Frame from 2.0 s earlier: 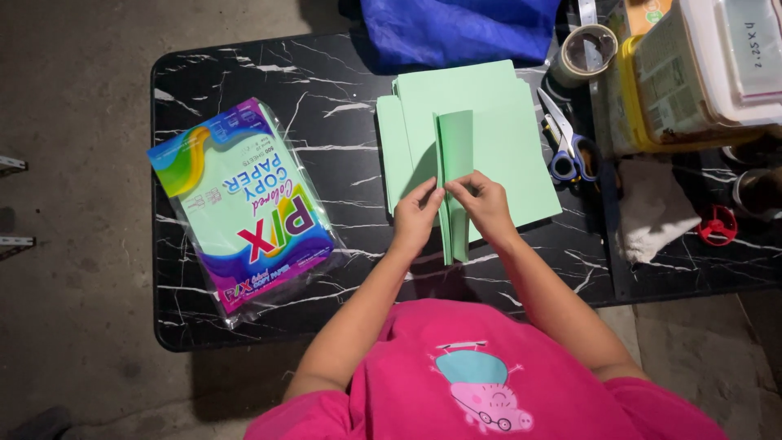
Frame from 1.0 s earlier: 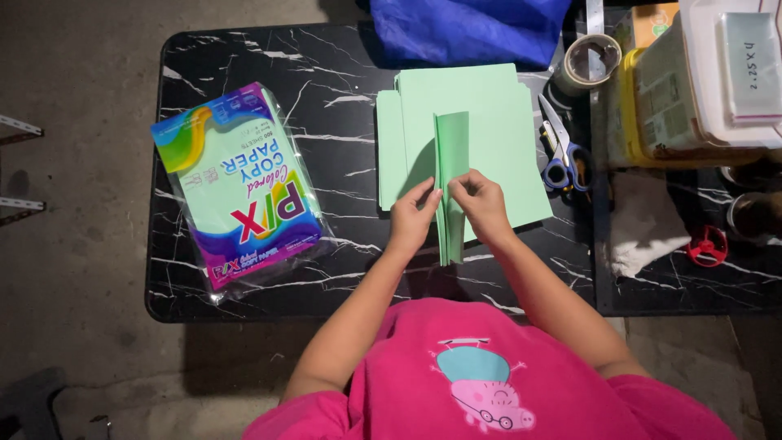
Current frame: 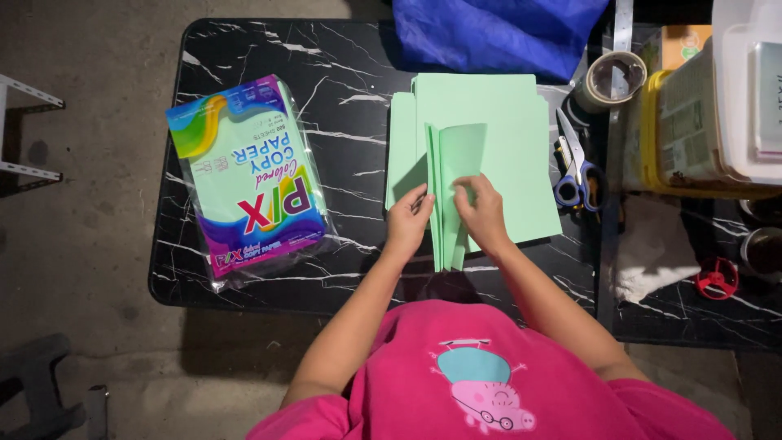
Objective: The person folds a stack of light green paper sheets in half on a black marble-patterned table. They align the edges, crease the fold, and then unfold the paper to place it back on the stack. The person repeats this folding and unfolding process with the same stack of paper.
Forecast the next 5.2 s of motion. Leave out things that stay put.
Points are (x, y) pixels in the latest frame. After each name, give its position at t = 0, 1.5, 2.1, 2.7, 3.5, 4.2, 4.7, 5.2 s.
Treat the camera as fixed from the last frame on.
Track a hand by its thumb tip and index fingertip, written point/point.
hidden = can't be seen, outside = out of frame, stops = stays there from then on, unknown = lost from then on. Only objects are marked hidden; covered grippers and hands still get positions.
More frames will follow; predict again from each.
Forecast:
right hand: (459, 192)/(455, 182) (474, 192)/(471, 173) (449, 189)/(452, 186) (457, 188)/(452, 190) (464, 186)/(469, 183) (455, 193)/(446, 183) (439, 194)/(447, 185) (457, 185)/(457, 191)

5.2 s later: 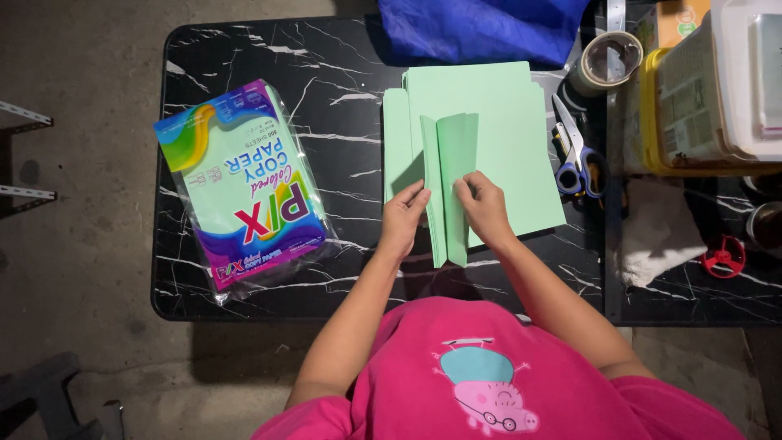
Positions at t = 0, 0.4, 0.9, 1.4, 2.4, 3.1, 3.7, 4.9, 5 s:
left hand: (427, 193)/(427, 180) (423, 191)/(426, 180) (426, 194)/(427, 182) (427, 195)/(416, 169) (423, 188)/(422, 189) (426, 189)/(432, 179) (416, 189)/(416, 177) (463, 202)/(437, 181) (465, 204)/(437, 180)
right hand: (457, 182)/(457, 188) (459, 185)/(463, 162) (439, 190)/(445, 185) (445, 188)/(445, 188) (464, 189)/(463, 164) (455, 182)/(455, 183) (461, 190)/(447, 179) (465, 178)/(469, 152) (465, 180)/(468, 155)

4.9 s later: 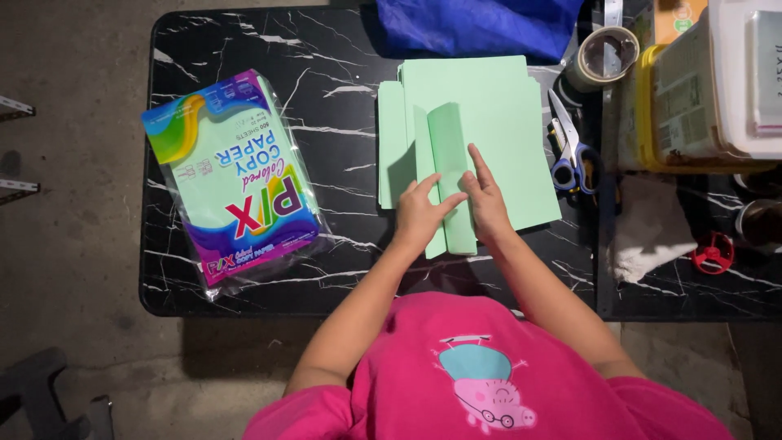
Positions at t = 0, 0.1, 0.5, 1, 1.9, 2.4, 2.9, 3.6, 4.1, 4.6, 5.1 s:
sheaf of light green paper: (446, 178) (446, 177) (444, 178) (445, 179) (449, 177) (446, 177) (452, 177) (452, 177) (427, 177) (302, 159) (289, 186)
sheaf of light green paper: hidden hidden hidden hidden hidden hidden hidden hidden (480, 173) (567, 160) (546, 170)
left hand: (464, 197)/(437, 176) (465, 198)/(437, 175) (469, 198)/(440, 173) (455, 200)/(443, 177) (476, 194)/(455, 175) (462, 190)/(453, 177) (452, 177)/(446, 179) (453, 187)/(453, 184) (418, 182)/(414, 162) (240, 197)/(213, 171) (358, 202)/(355, 182)
right hand: (465, 173)/(470, 146) (465, 174)/(468, 150) (460, 172)/(454, 160) (462, 176)/(455, 160) (467, 172)/(461, 164) (468, 173)/(463, 163) (475, 173)/(467, 159) (470, 167)/(465, 176) (482, 168)/(481, 158) (599, 155)/(603, 129) (567, 178)/(553, 146)

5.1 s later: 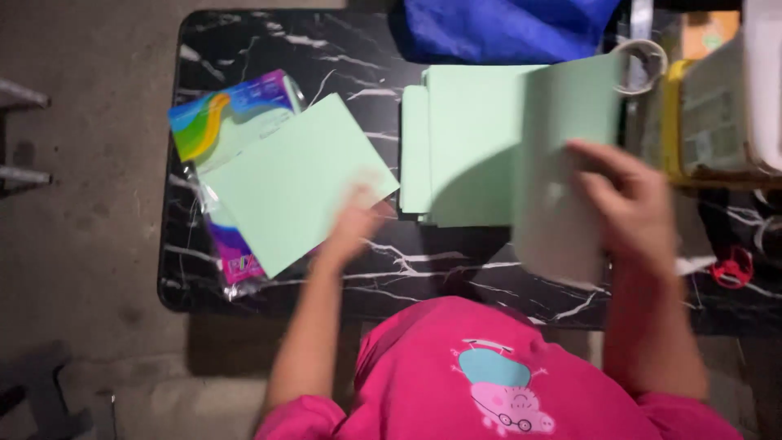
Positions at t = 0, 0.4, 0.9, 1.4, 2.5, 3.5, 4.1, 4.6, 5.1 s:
sheaf of light green paper: (301, 181) (301, 181) (301, 181) (301, 181) (301, 181) (334, 161) (342, 155) (320, 131) (497, 153)
sheaf of light green paper: (566, 171) (470, 188) (486, 163) (523, 150) (501, 140) (513, 134) (513, 134) (513, 134) hidden
left hand: (371, 197)/(369, 177) (414, 196)/(421, 189) (397, 176)/(403, 164) (432, 155)/(432, 136) (428, 158)/(412, 140) (331, 171)/(302, 154) (296, 204)/(262, 209) (281, 187)/(277, 180) (418, 183)/(418, 172)
right hand: (587, 179)/(575, 147) (445, 215)/(444, 182) (564, 154)/(613, 113) (589, 153)/(591, 144) (558, 147)/(579, 127) (507, 167)/(524, 135) (501, 161)/(515, 130) (502, 163)/(516, 132) (575, 139)/(568, 131)

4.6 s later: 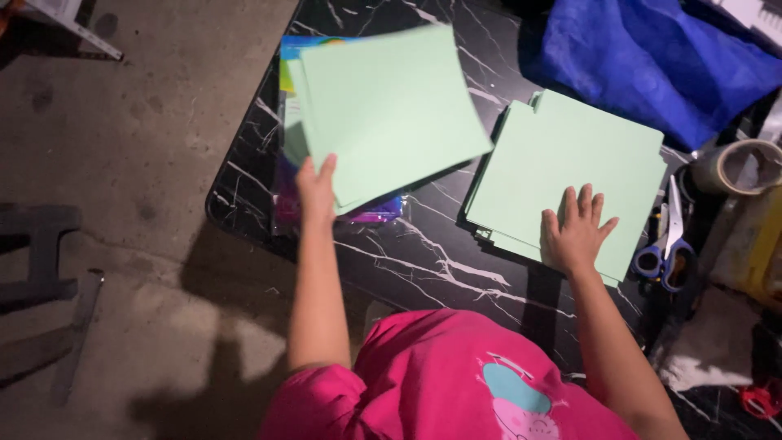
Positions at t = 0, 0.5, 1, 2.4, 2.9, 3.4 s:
sheaf of light green paper: (385, 116) (543, 201) (561, 212) (573, 222) (573, 218) (564, 217)
PIX colored copy paper pack: (342, 134) (342, 134) (342, 134) (358, 123) stops
left hand: (334, 157)/(330, 149) (462, 202)/(465, 192) (340, 223)/(345, 227) (367, 186)/(353, 166) (369, 183)/(357, 160) (369, 179)/(359, 162)
right hand: (547, 213)/(571, 189) (626, 218)/(620, 207) (629, 232)/(622, 235) (637, 238)/(632, 228) (638, 234)/(631, 229) (628, 234)/(620, 228)

